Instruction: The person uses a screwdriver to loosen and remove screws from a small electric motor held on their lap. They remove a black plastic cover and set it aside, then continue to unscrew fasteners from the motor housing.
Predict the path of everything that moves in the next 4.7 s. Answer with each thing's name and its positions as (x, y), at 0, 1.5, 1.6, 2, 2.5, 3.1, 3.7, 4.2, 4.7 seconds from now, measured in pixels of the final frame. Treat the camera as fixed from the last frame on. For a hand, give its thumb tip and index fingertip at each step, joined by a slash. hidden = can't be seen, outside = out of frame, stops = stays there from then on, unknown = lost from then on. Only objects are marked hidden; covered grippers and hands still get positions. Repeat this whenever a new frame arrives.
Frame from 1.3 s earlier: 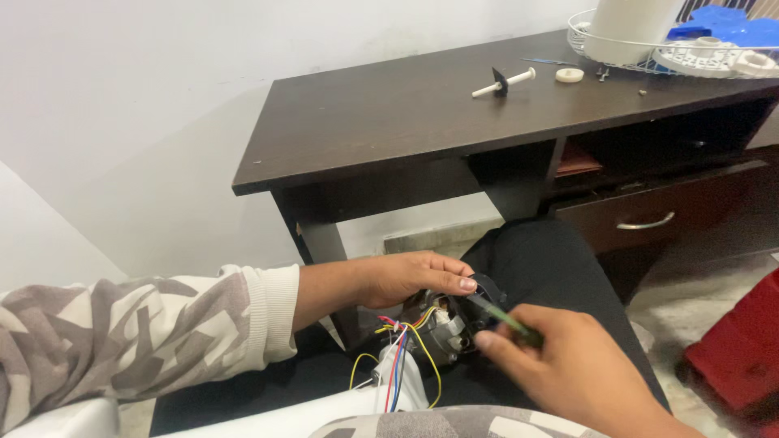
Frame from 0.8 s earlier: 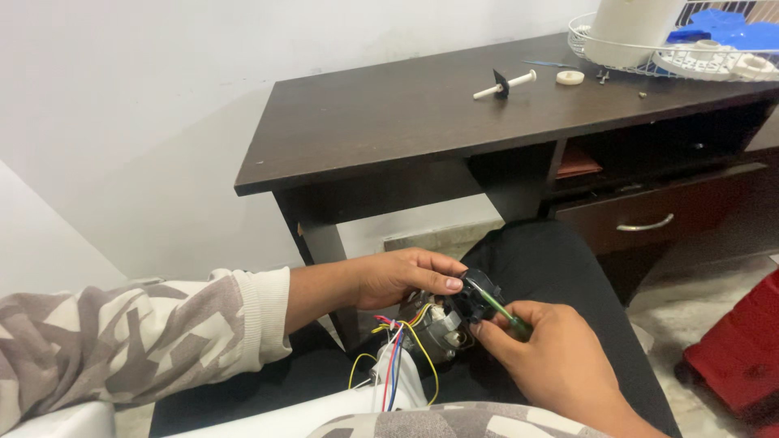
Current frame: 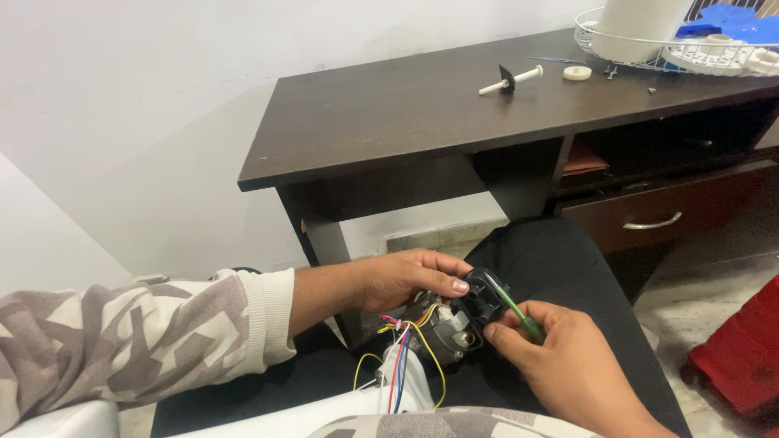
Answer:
green-handled screwdriver: (519, 314) (546, 316) (549, 316) (600, 277) (588, 253) (629, 134) (603, 58) (496, 83) (621, 66)
black plastic cover: (483, 299) (510, 289) (515, 288) (536, 256) (526, 237) (500, 156) (433, 101) (452, 115) (592, 88)
grey metal electric motor: (447, 331) (463, 320) stops
left hand: (464, 289)/(481, 288) (493, 294)/(509, 281) (495, 294)/(511, 280) (512, 269)/(524, 255) (509, 251)/(516, 238) (487, 182)/(489, 162) (408, 109)/(432, 91) (434, 118)/(455, 100) (483, 196)/(486, 200)
right hand: (485, 327)/(504, 344) (524, 327)/(528, 331) (527, 326)/(528, 323) (561, 291)/(559, 289) (555, 266)/(550, 264) (604, 136)/(611, 150) (619, 95)/(635, 70) (485, 100)/(483, 79) (582, 87)/(618, 81)

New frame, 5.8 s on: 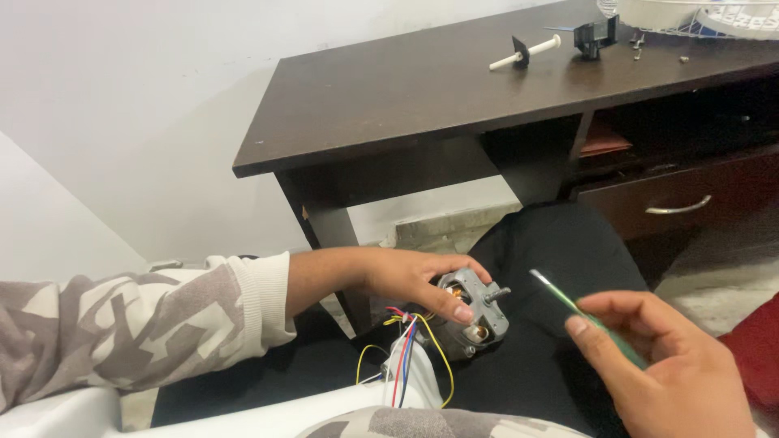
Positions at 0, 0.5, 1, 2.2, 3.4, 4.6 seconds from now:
green-handled screwdriver: (584, 316) (577, 326) (575, 331) (567, 329) (625, 297) (675, 319)
grey metal electric motor: (467, 313) (462, 314) (461, 311) (460, 313) (463, 315) (529, 220)
white plastic fan stand: (274, 417) (274, 417) (274, 417) (274, 417) (274, 417) (286, 369)
left hand: (465, 318)/(485, 287) (452, 313)/(479, 288) (451, 311)/(477, 287) (447, 311)/(475, 287) (449, 317)/(469, 277) (520, 178)/(520, 202)
right hand: (576, 325)/(585, 312) (558, 314)/(561, 319) (560, 325)/(558, 328) (553, 325)/(557, 332) (631, 311)/(627, 291) (705, 334)/(694, 308)

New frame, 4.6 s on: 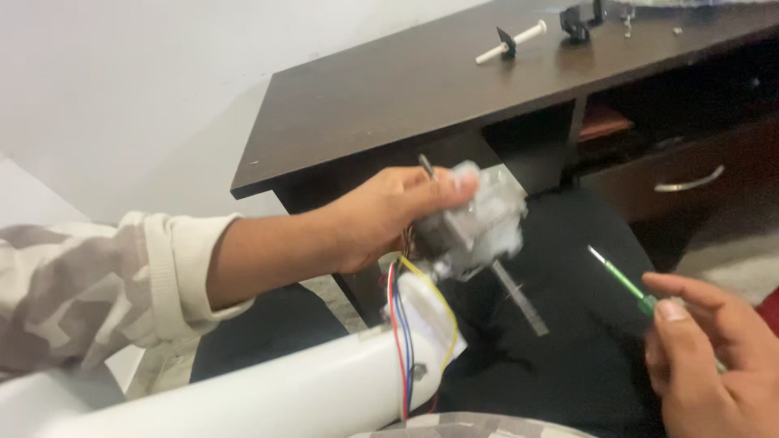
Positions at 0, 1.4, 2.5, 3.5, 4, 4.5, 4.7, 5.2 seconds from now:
green-handled screwdriver: (640, 297) (564, 299) (557, 313) (527, 324) (478, 276) (476, 284) (489, 294) (485, 279)
grey metal electric motor: (472, 221) (441, 316) (436, 324) (433, 323) (428, 324) (415, 325) (416, 327) (420, 319)
white plastic fan stand: (250, 397) outside stops
left hand: (467, 181)/(480, 202) (420, 266)/(464, 310) (417, 285)/(403, 349) (413, 286)/(392, 336) (419, 281)/(438, 327) (424, 277)/(420, 317) (424, 279)/(414, 308) (422, 323)/(402, 310)
right hand: (668, 308)/(657, 284) (586, 302)/(577, 292) (560, 319)/(555, 282) (524, 320)/(517, 312) (470, 303)/(458, 284) (460, 318)/(470, 314) (477, 334)/(481, 319) (482, 325)/(491, 314)

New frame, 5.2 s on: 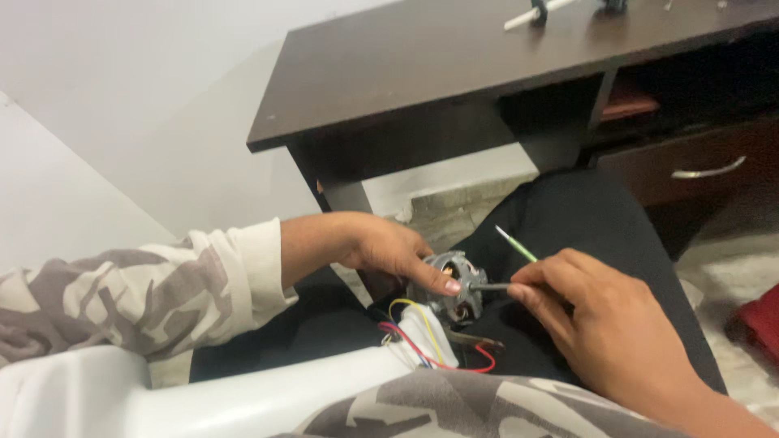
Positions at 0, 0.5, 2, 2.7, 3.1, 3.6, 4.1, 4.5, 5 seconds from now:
green-handled screwdriver: (526, 253) (607, 224) outside outside (737, 312) (718, 362) (664, 353) (639, 338) (660, 333)
grey metal electric motor: (450, 287) (496, 226) (613, 287) (609, 291) (604, 284) (605, 268) (582, 271) (566, 272) (546, 238)
white plastic fan stand: (250, 395) (243, 383) (307, 350) (306, 354) (306, 354) (306, 354) (308, 359) (288, 378) (270, 368)
left hand: (453, 291)/(430, 278) (509, 241)/(474, 221) (600, 317)/(596, 260) (601, 319)/(594, 259) (596, 328)/(595, 268) (587, 313)/(568, 245) (591, 236)/(543, 234) (597, 294)/(581, 267) (561, 279)/(523, 224)
right hand: (517, 299)/(527, 289) (591, 276)/(604, 275) (709, 349)/(735, 340) (718, 350)/(730, 346) (752, 327)/(735, 365) (678, 384)/(686, 404) (625, 384)/(640, 387) (600, 380)/(625, 389) (632, 351)/(643, 335)

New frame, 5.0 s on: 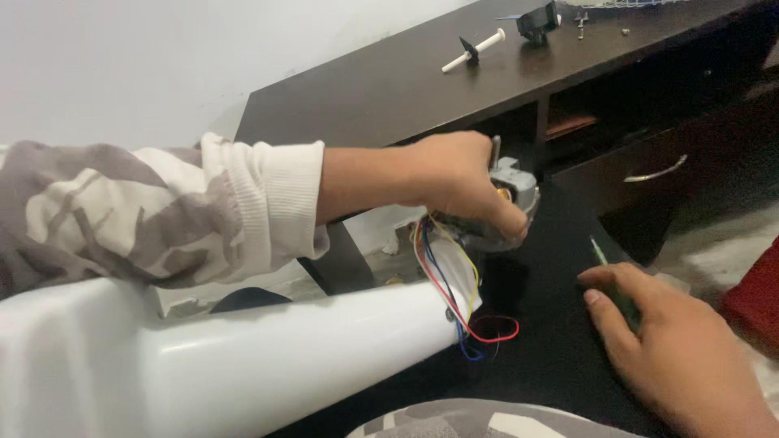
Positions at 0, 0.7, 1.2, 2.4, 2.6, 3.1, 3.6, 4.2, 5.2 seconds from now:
green-handled screwdriver: (612, 280) (622, 274) (622, 271) (568, 268) (595, 265) (591, 251) (592, 262) (593, 275) (559, 272)
grey metal electric motor: (497, 207) (503, 268) (503, 269) (495, 278) (495, 273) (495, 279) (482, 283) (487, 288) (482, 291)
white plastic fan stand: (250, 365) (288, 384) stops
left hand: (514, 236)/(477, 201) (481, 311)/(499, 227) (495, 306)/(495, 255) (482, 314)/(494, 268) (483, 311)/(499, 266) (487, 322)/(503, 280) (475, 325)/(487, 283) (476, 328)/(477, 276) (472, 334)/(478, 292)
right hand: (592, 300)/(600, 286) (605, 266)/(608, 265) (604, 254)/(608, 277) (574, 283)/(560, 269) (571, 278)/(618, 283) (542, 262)/(571, 267) (545, 271)/(549, 281) (570, 297)/(576, 294) (531, 303)/(539, 296)

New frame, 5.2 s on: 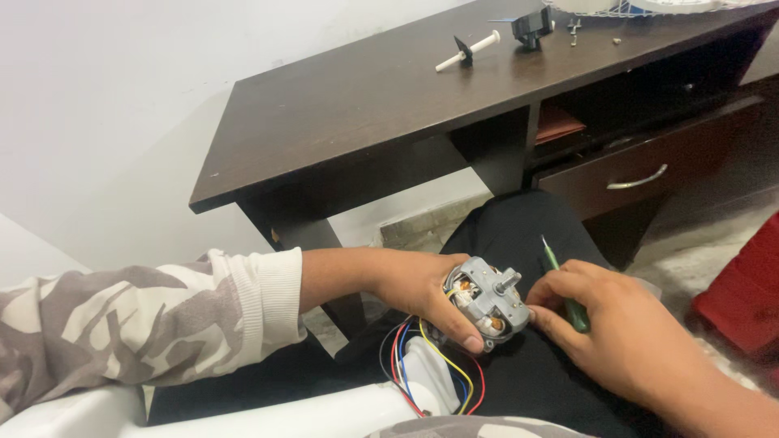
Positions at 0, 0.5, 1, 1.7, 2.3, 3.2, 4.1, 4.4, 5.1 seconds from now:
green-handled screwdriver: (565, 286) (560, 278) (573, 286) (598, 293) (601, 287) (589, 283) (595, 281) (593, 274) (586, 268)
left hand: (472, 351)/(480, 300) (469, 347)/(480, 292) (463, 334)/(476, 283) (491, 268)/(478, 274) (495, 276)/(476, 264) (494, 274)/(484, 291) stops
right hand: (534, 317)/(543, 308) (528, 310)/(530, 294) (547, 302)/(543, 282) (587, 293)/(590, 289) (584, 279)/(595, 297) (574, 291)/(574, 289) (581, 281)/(589, 287) (579, 274)/(587, 273) (576, 272)/(598, 226)

